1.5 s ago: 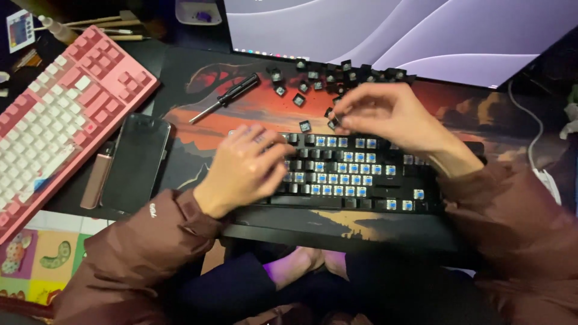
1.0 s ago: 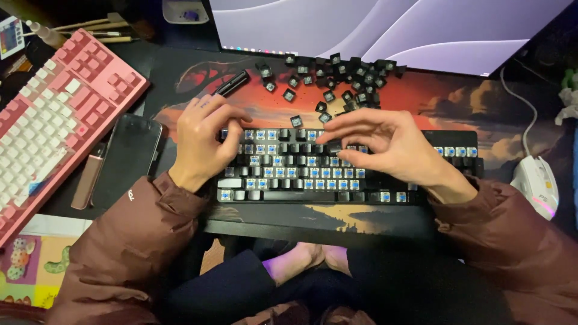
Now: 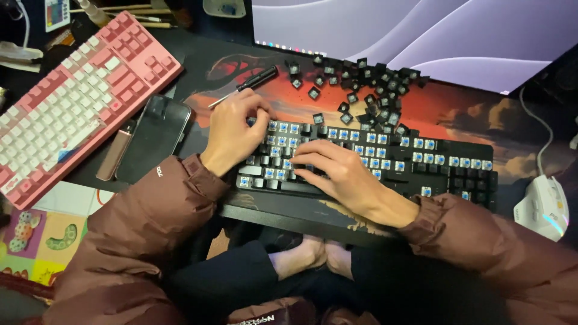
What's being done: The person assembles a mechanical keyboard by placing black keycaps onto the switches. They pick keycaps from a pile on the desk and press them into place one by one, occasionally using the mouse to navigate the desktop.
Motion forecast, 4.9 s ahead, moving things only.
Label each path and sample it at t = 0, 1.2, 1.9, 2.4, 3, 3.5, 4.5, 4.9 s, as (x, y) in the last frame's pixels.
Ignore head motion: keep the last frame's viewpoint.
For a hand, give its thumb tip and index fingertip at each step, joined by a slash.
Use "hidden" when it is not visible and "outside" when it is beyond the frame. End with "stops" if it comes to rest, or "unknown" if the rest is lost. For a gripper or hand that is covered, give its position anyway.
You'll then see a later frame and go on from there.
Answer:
white wired mouse: (544, 208) (550, 214) (537, 224) (538, 227) (558, 223) outside stops
left hand: (262, 111)/(271, 119) (262, 114)/(265, 117) (266, 117)/(270, 118) (270, 116)/(274, 115) (291, 198)/(308, 116) (295, 200)/(309, 119) (338, 141)/(331, 121) (319, 138)/(314, 119)
right hand: (299, 169)/(291, 161) (527, 217)/(552, 194) (522, 230)/(538, 205) (522, 234)/(544, 208) (536, 225)/(564, 205) (478, 168)/(484, 143) (390, 113)/(384, 108) (399, 106)/(403, 93)

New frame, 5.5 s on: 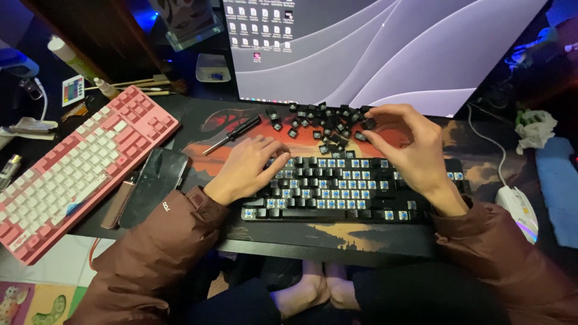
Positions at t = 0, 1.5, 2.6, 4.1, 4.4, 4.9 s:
small black keycap: (368, 124) (366, 178) (364, 181) (359, 183) (363, 183) (369, 182)
right hand: (365, 132)/(370, 109) (369, 186)/(365, 180) (370, 187)/(368, 187) (366, 189)/(370, 191) (365, 187)/(368, 188) (372, 188)/(371, 179)

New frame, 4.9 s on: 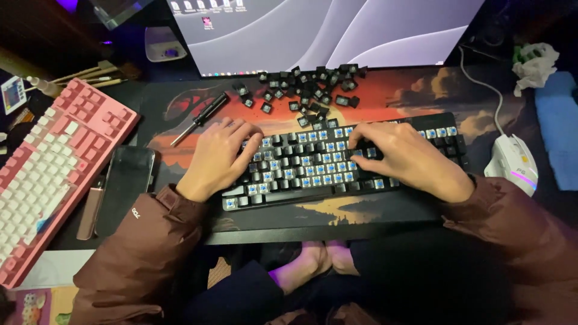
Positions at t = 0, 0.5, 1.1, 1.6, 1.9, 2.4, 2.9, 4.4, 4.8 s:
wide black keycap: hidden hidden (319, 89) (358, 96) (367, 102) (373, 151) stops
small black keycap: hidden hidden hidden hidden hidden hidden hidden (354, 76) (371, 91)
right hand: (358, 158)/(355, 148) (341, 128)/(336, 113) (334, 91)/(323, 76) (373, 103)/(355, 77) (376, 114)/(361, 78) (377, 154)/(372, 144) (381, 157)/(376, 153) (351, 89)/(347, 67) (366, 100)/(368, 80)

